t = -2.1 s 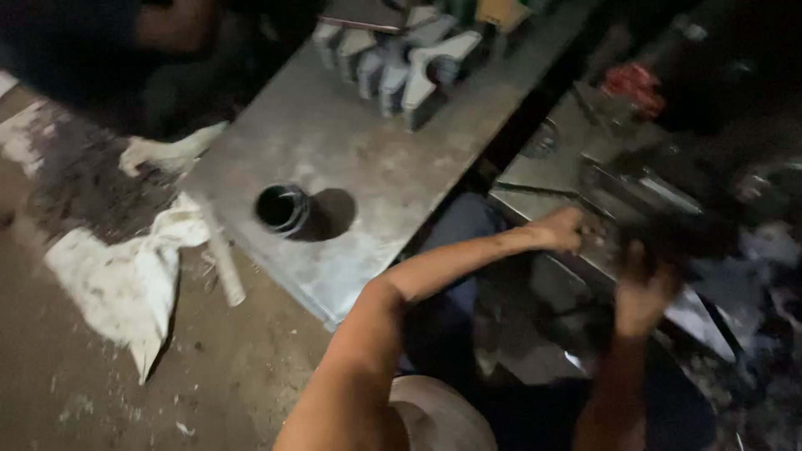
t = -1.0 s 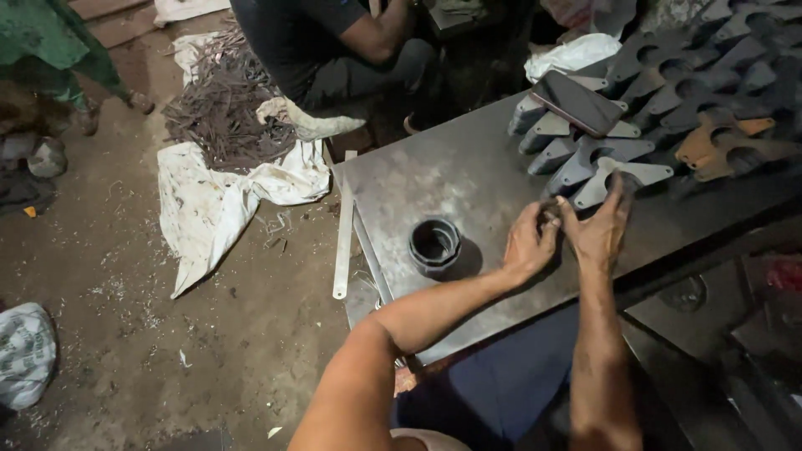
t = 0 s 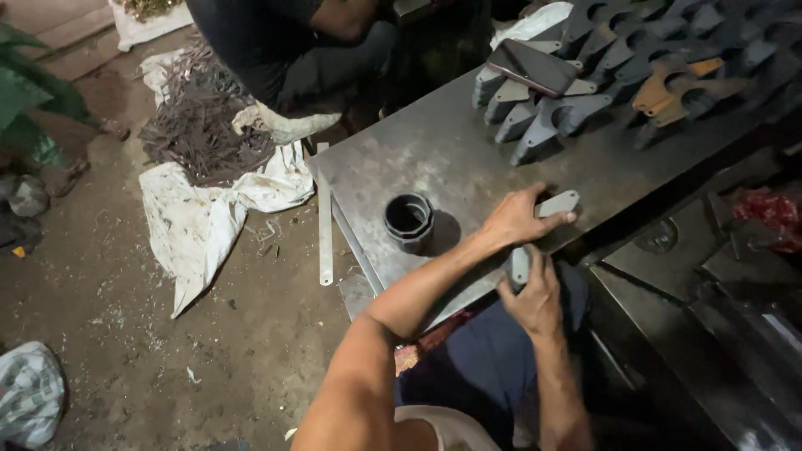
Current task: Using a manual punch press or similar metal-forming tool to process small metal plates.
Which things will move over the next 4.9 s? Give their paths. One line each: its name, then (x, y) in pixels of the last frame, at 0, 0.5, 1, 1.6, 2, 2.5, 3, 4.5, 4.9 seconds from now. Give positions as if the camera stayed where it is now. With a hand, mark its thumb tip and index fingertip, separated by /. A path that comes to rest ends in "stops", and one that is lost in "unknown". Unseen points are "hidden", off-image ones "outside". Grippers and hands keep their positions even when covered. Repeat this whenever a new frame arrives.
stack of grey notched metal plates: (535, 233) (533, 243) (544, 279) (595, 295) (591, 286) (618, 268) (630, 245) (646, 227) (647, 229)
left hand: (568, 218)/(552, 187) (538, 230)/(540, 206) (549, 267)/(553, 243) (603, 288)/(609, 260) (604, 280)/(622, 250) (630, 256)/(625, 230) (623, 228)/(618, 217) (630, 212)/(637, 204) (634, 226)/(639, 206)
right hand: (503, 275)/(528, 242) (549, 285)/(553, 267) (525, 301)/(511, 295) (561, 311)/(552, 311) (548, 310)/(545, 308) (586, 287)/(575, 285) (619, 294)/(595, 278) (597, 266)/(618, 266) (579, 261)/(619, 274)

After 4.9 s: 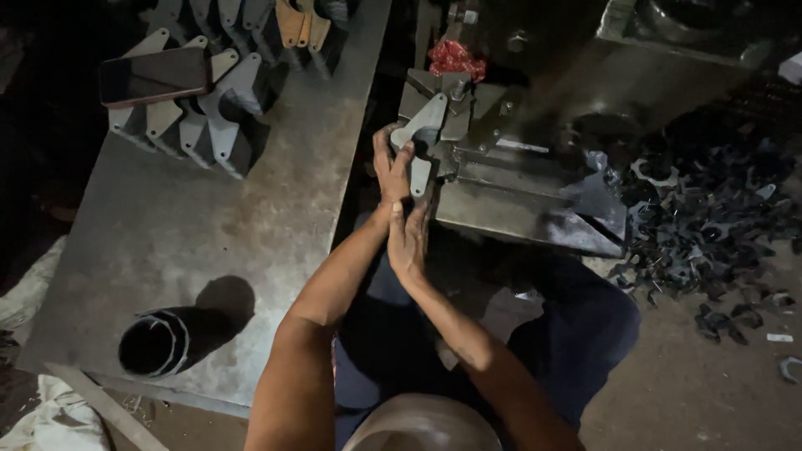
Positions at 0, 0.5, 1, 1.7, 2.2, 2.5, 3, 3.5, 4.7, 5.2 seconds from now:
light grey notched metal plate: hidden hidden hidden (503, 182) (510, 175) (503, 174) (505, 180) (554, 184) (545, 186) (547, 187)
left hand: (408, 145)/(399, 126) (412, 127)/(394, 124) (438, 138)/(430, 120) (498, 195)/(496, 210) (495, 203)/(497, 214) (490, 205)/(493, 213) (489, 210)/(487, 202) (527, 184)/(540, 167) (508, 181)/(504, 172) (419, 135)/(394, 140)
right hand: (396, 207)/(431, 186) (469, 238)/(476, 215) (478, 244)/(466, 235) (517, 209)/(503, 218) (530, 190)/(521, 208) (520, 189)/(513, 211) (522, 187)/(512, 199) (581, 200)/(564, 197) (547, 210)/(551, 184) (548, 197)/(581, 177)

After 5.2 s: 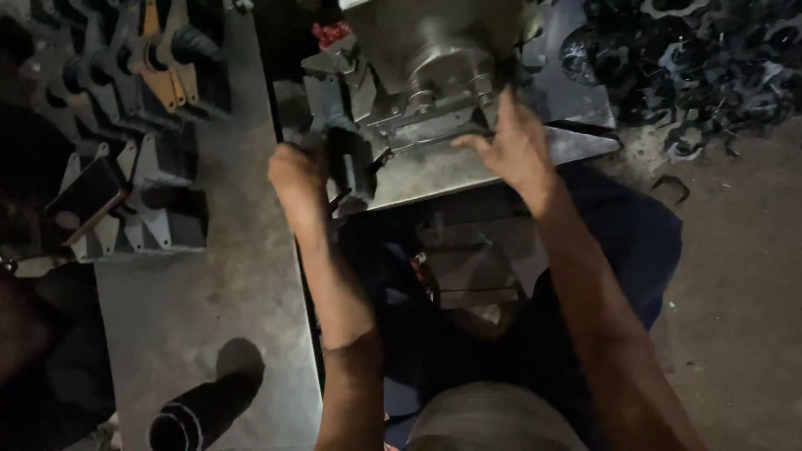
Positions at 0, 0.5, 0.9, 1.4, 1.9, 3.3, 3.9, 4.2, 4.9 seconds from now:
light grey notched metal plate: (451, 129) (519, 102) hidden hidden hidden hidden hidden hidden hidden
dark grey notched metal plate: hidden (369, 155) (424, 135) (426, 134) (428, 135) (458, 133) (481, 127) (587, 103) hidden
blue-grey notched metal plate: hidden hidden hidden hidden hidden hidden hidden (398, 161) (425, 140)
left hand: (319, 139)/(302, 155) (361, 155)/(351, 164) (417, 125)/(416, 145) (421, 134)/(423, 154) (414, 161)/(405, 148) (351, 145)/(337, 136) (321, 141)/(313, 145) (393, 165)/(391, 175) (410, 129)/(406, 152)
right hand: (456, 140)/(482, 100) (526, 110)/(533, 98) (464, 152)/(455, 160) (455, 145)/(454, 159) (475, 125)/(453, 151) (475, 154)/(462, 131) (504, 120)/(506, 107) (598, 94)/(594, 90) (449, 150)/(452, 164)

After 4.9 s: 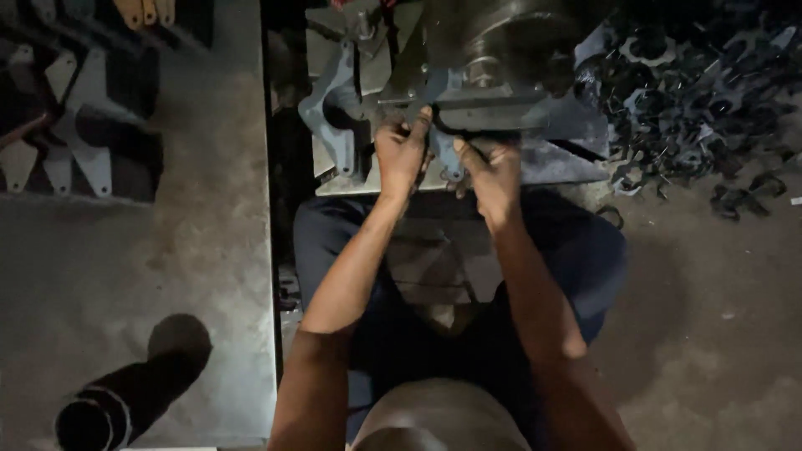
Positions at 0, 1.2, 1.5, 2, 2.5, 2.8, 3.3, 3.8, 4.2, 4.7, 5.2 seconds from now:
blue-grey notched metal plate: (434, 125) (442, 142) (457, 136) (465, 129) (458, 129) (468, 129) (711, 50) hidden hidden hidden hidden
blue-grey notched metal plate: hidden hidden hidden hidden hidden hidden (329, 94) (423, 123) (418, 123) (425, 131) (449, 115)
left hand: (421, 110)/(413, 134) (432, 133)/(435, 136) (450, 154)/(456, 148) (437, 158)/(440, 146) (309, 115)/(270, 108) (315, 117)/(292, 134) (349, 122)/(322, 113) (417, 113)/(413, 130) (415, 135)/(415, 148) (411, 139)/(404, 139) (425, 141)/(429, 114)
right hand: (456, 140)/(455, 156) (480, 167)/(466, 165) (483, 148)/(478, 133) (482, 155)/(472, 127) (482, 148)/(482, 118) (480, 137)/(510, 107) (589, 132)/(591, 124) (440, 153)/(437, 170) (440, 149)/(439, 168) (447, 141)/(451, 157) (494, 136)/(489, 141)

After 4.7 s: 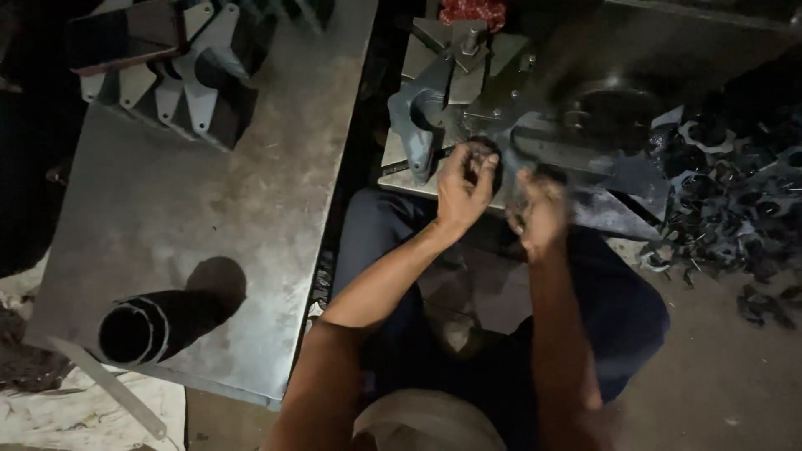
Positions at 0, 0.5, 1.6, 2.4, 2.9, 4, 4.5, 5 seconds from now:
blue-grey notched metal plate: (506, 153) (530, 144) (535, 167) (544, 158) (584, 155) hidden hidden hidden
left hand: (493, 156)/(485, 154) (501, 162)/(515, 137) (522, 182)/(531, 183) (520, 187)/(521, 183) (553, 167)/(584, 143) (417, 95)/(386, 72) (404, 108)/(401, 114) (494, 153)/(481, 169)
right hand: (524, 168)/(522, 184) (567, 176)/(558, 178) (566, 176)/(558, 162) (562, 172)/(550, 160) (577, 168)/(610, 153) (792, 200)/(777, 182) (506, 207)/(506, 204) (521, 191)/(510, 211)

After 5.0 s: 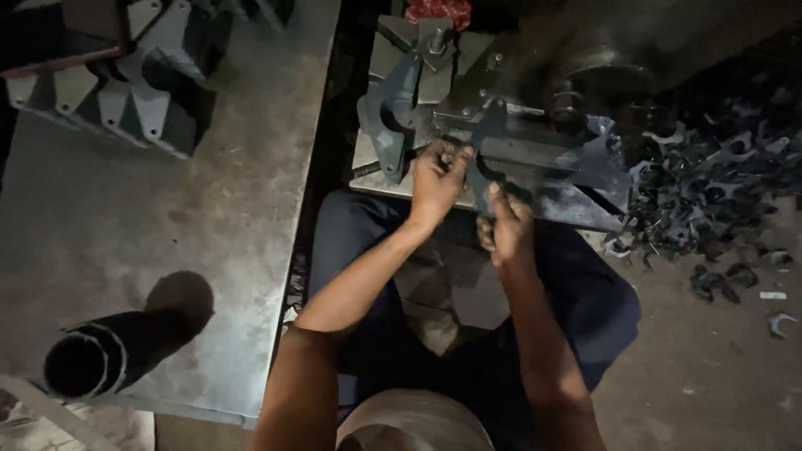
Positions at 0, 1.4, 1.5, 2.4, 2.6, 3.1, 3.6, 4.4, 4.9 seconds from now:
dark grey notched metal plate: (479, 155) (486, 130) (497, 139) (505, 145) (511, 145) (504, 142) (541, 149) hidden hidden
left hand: (470, 147)/(458, 163) (456, 144)/(455, 122) (475, 143)/(480, 118) (477, 174)/(477, 163) (475, 171)/(477, 162) (364, 103)/(338, 110) (373, 89)/(360, 80) (447, 142)/(447, 157) (452, 153)/(448, 161)
right hand: (498, 184)/(487, 204) (536, 147)/(500, 165) (530, 156)/(508, 173) (509, 174)/(507, 155) (508, 172)/(510, 146) (518, 161)/(563, 131) (567, 173)/(576, 172) (473, 161)/(464, 176) (477, 163)/(466, 173)

